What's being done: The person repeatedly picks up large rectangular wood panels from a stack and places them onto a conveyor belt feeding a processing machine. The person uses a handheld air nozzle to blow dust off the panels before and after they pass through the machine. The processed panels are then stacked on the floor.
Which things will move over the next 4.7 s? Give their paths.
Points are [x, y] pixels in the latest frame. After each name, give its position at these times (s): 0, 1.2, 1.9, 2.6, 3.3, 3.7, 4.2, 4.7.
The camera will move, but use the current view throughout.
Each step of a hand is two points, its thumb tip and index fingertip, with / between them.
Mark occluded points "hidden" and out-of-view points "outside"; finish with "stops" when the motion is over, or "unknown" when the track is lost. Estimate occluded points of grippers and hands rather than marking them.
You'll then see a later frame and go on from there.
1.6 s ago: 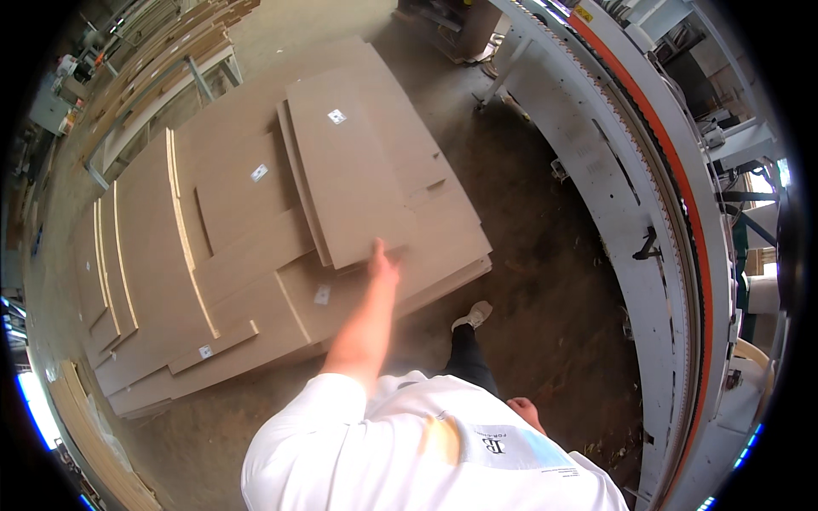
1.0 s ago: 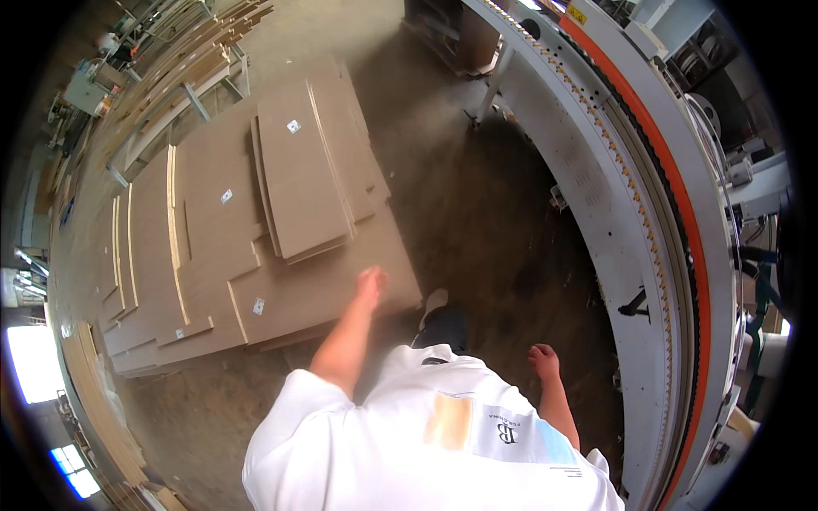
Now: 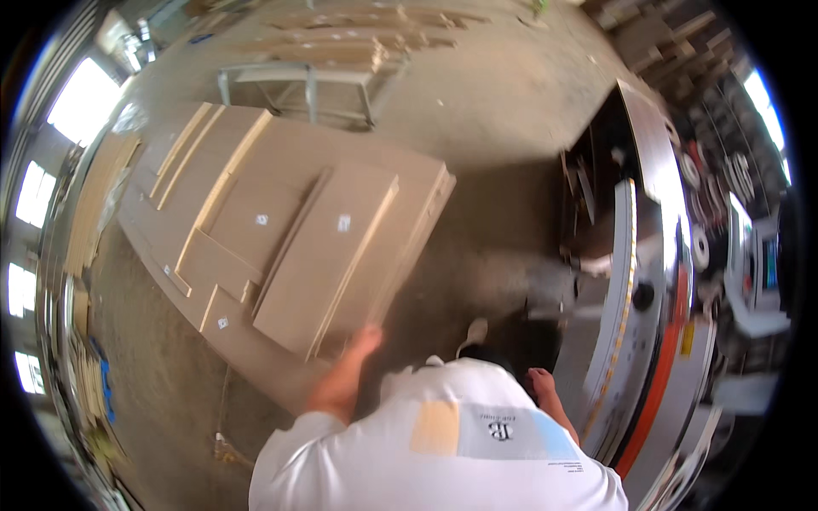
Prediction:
narrow brown wood panel: [325, 258] [327, 259] [363, 226] [531, 274] [575, 248] [572, 251] [573, 251] [583, 245]
metal air blow gun with hose: hidden hidden hidden hidden [719, 203] [719, 203] [717, 154] [672, 148]
left hand: [379, 332]/[379, 338] [449, 298]/[449, 299] [386, 235]/[388, 236] [535, 230]/[530, 236] [681, 202]/[679, 204] [706, 215]/[707, 219] [716, 163]/[716, 164] [660, 155]/[662, 155]
right hand: [529, 367]/[528, 367] [370, 189]/[378, 184] [387, 120]/[394, 132] [398, 230]/[406, 236] [492, 200]/[481, 208] [493, 196]/[488, 202] [493, 195]/[486, 201] [492, 201]/[483, 208]

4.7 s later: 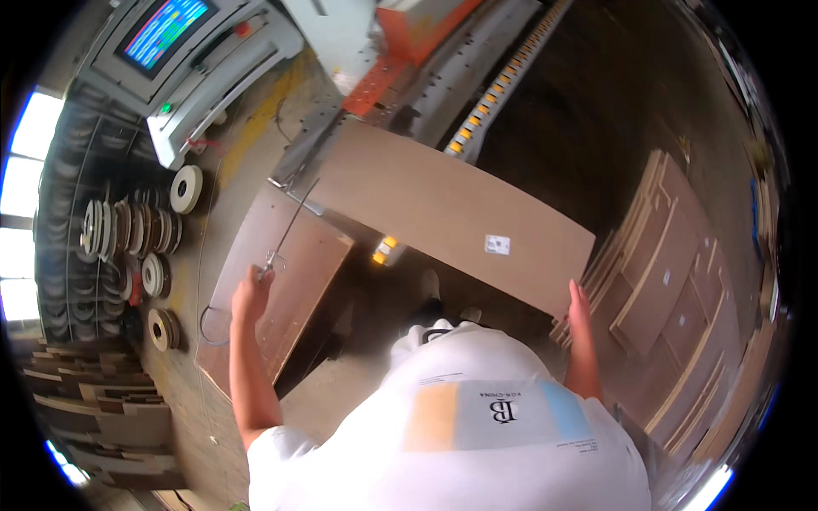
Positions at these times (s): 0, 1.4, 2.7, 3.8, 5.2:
narrow brown wood panel: [454, 211] [448, 210] [467, 185] [624, 27] [624, 27]
metal air blow gun with hose: [266, 268] [414, 344] [439, 185] [519, 258] [548, 334]
left hand: [275, 275]/[264, 274] [404, 348]/[394, 336] [445, 204]/[442, 195] [494, 277]/[492, 275] [508, 336]/[488, 321]
right hand: [576, 283]/[570, 282] [568, 284]/[555, 290] [569, 237]/[553, 240] [594, 183]/[586, 183] [608, 339]/[599, 336]

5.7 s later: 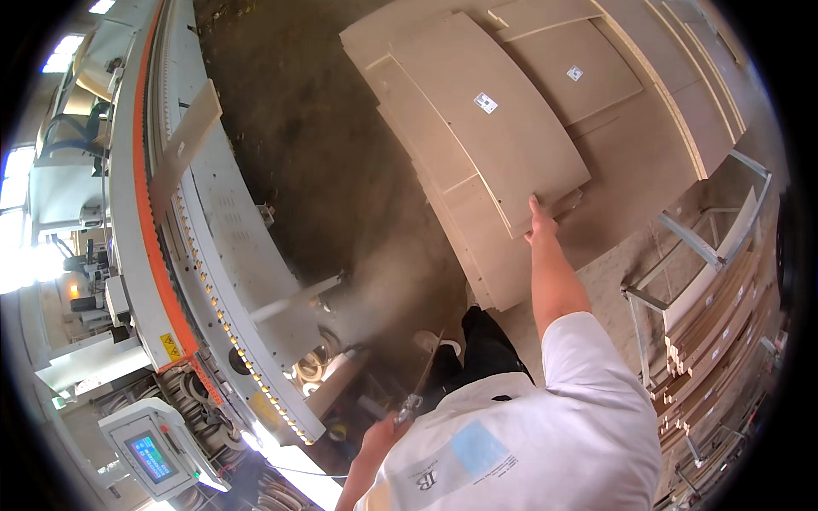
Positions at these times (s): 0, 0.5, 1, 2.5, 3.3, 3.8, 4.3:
wide brown wood panel: [491, 120] [495, 119] [495, 121] [321, 370] [297, 401] [287, 391] [275, 372]
metal air blow gun with hose: [408, 410] [409, 369] [412, 372] [307, 420] [352, 463] [341, 473] [350, 474]
left hand: [410, 424]/[399, 420] [414, 387]/[405, 384] [418, 390]/[407, 387] [317, 421]/[331, 425] [361, 470]/[366, 471] [349, 475]/[353, 473] [354, 476]/[350, 475]
right hand: [533, 199]/[539, 220] [537, 211]/[538, 220] [531, 210]/[535, 222] [487, 398]/[469, 374] [370, 377]/[369, 373] [345, 370]/[353, 361] [319, 345]/[330, 335]

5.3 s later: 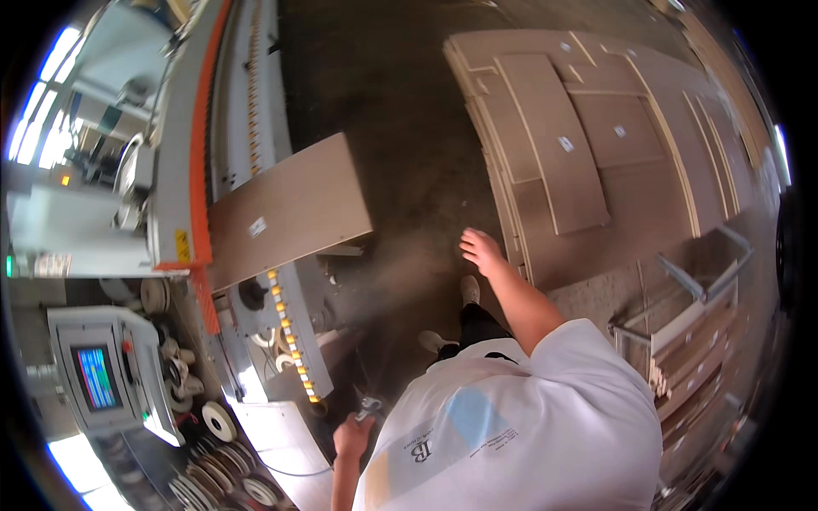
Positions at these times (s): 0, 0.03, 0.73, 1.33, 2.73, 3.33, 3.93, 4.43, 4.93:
narrow brown wood panel: [556, 141] [556, 141] [557, 141] [570, 140] [334, 348] [328, 351] [326, 344] [317, 355] [307, 384]
metal air blow gun with hose: [367, 409] [372, 408] [397, 392] [414, 335] [342, 360] [276, 376] [328, 455] [381, 405] [323, 443]
left hand: [371, 419]/[356, 419] [376, 417]/[361, 416] [400, 400]/[391, 399] [424, 348]/[424, 351] [352, 367]/[365, 368] [285, 377]/[297, 378] [334, 455]/[346, 463] [384, 415]/[383, 414] [332, 441]/[341, 448]
right hand: [467, 230]/[463, 232] [484, 231]/[479, 233] [574, 225]/[565, 227] [596, 227]/[591, 219] [461, 303]/[455, 299] [459, 300]/[459, 290] [460, 274]/[472, 261] [465, 277]/[467, 274] [452, 309]/[451, 310]

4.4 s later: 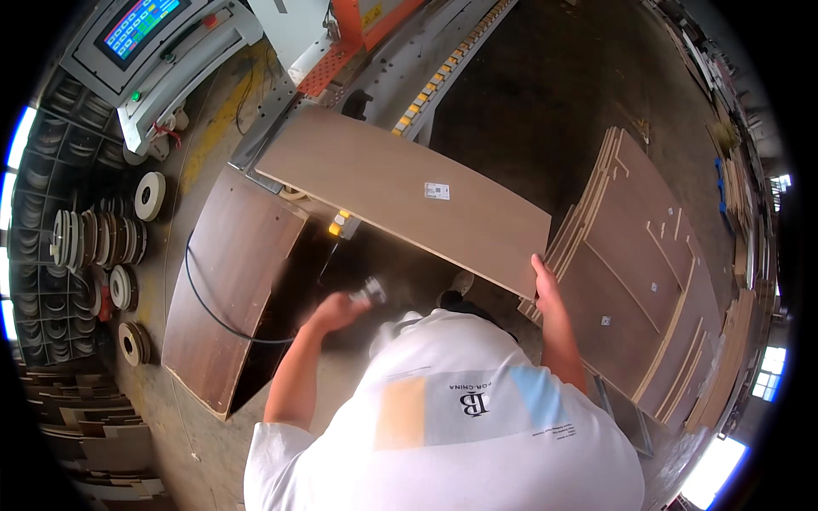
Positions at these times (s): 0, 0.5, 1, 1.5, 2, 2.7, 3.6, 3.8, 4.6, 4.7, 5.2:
narrow brown wood panel: [409, 192] [402, 201] [393, 182] [413, 160] [448, 115] [536, 2] stops
metal air blow gun with hose: [369, 293] [276, 282] [365, 238] [396, 194] [424, 129] [450, 266] [510, 361] [487, 336] [312, 258] [281, 236] [158, 151]
left hand: [367, 303]/[357, 304] [288, 287]/[287, 302] [375, 248]/[371, 235] [410, 206]/[397, 193] [436, 139]/[439, 151] [447, 278]/[428, 267] [502, 368]/[490, 353] [482, 347]/[465, 333] [306, 276]/[297, 256] [277, 247]/[269, 230] [168, 151]/[167, 151]
right hand: [537, 255]/[529, 256] [511, 267]/[498, 269] [498, 245]/[485, 247] [511, 213]/[500, 220] [532, 165]/[524, 169] [545, 361]/[540, 356] [503, 389]/[499, 387] [489, 400]/[486, 397] [527, 317]/[517, 317] [514, 309]/[504, 312] [484, 339]/[483, 337]

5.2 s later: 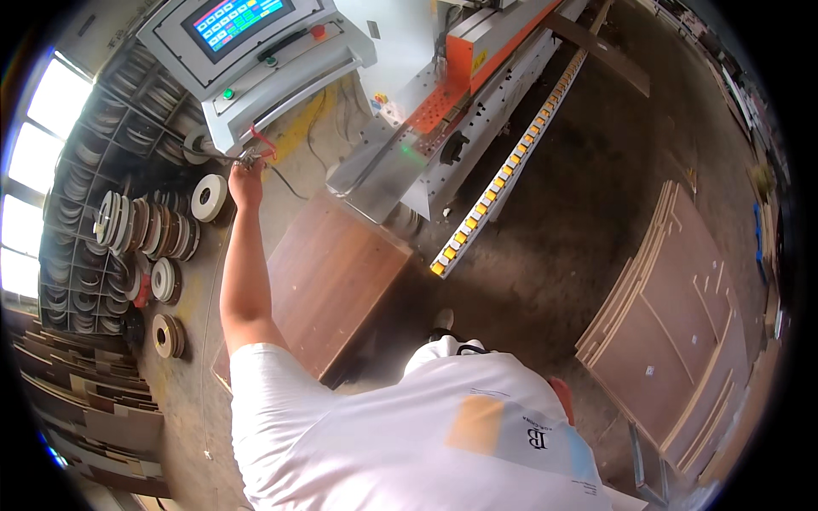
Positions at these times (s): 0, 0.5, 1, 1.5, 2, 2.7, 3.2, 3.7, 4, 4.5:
long brown wood panel: [674, 313] [674, 313] [674, 313] [674, 313] [663, 299] [662, 295] [651, 292] [645, 297] [650, 296] [677, 324]
metal air blow gun with hose: [248, 157] [278, 148] hidden hidden hidden hidden hidden hidden hidden hidden
left hand: [260, 159]/[258, 159] [291, 145]/[291, 151] [531, 285]/[532, 282] [594, 267]/[589, 263] [652, 238]/[655, 232] [640, 216]/[639, 210] [630, 217]/[626, 205] [618, 220]/[615, 211] [626, 219]/[623, 215] [655, 261]/[659, 259]
right hand: [548, 381]/[547, 380] [544, 385]/[539, 388] [562, 373]/[557, 374] [608, 338]/[601, 338] [638, 299]/[629, 302] [614, 271]/[604, 273] [611, 268]/[597, 274] [600, 278]/[588, 285] [597, 282]/[586, 294] [681, 327]/[668, 320]

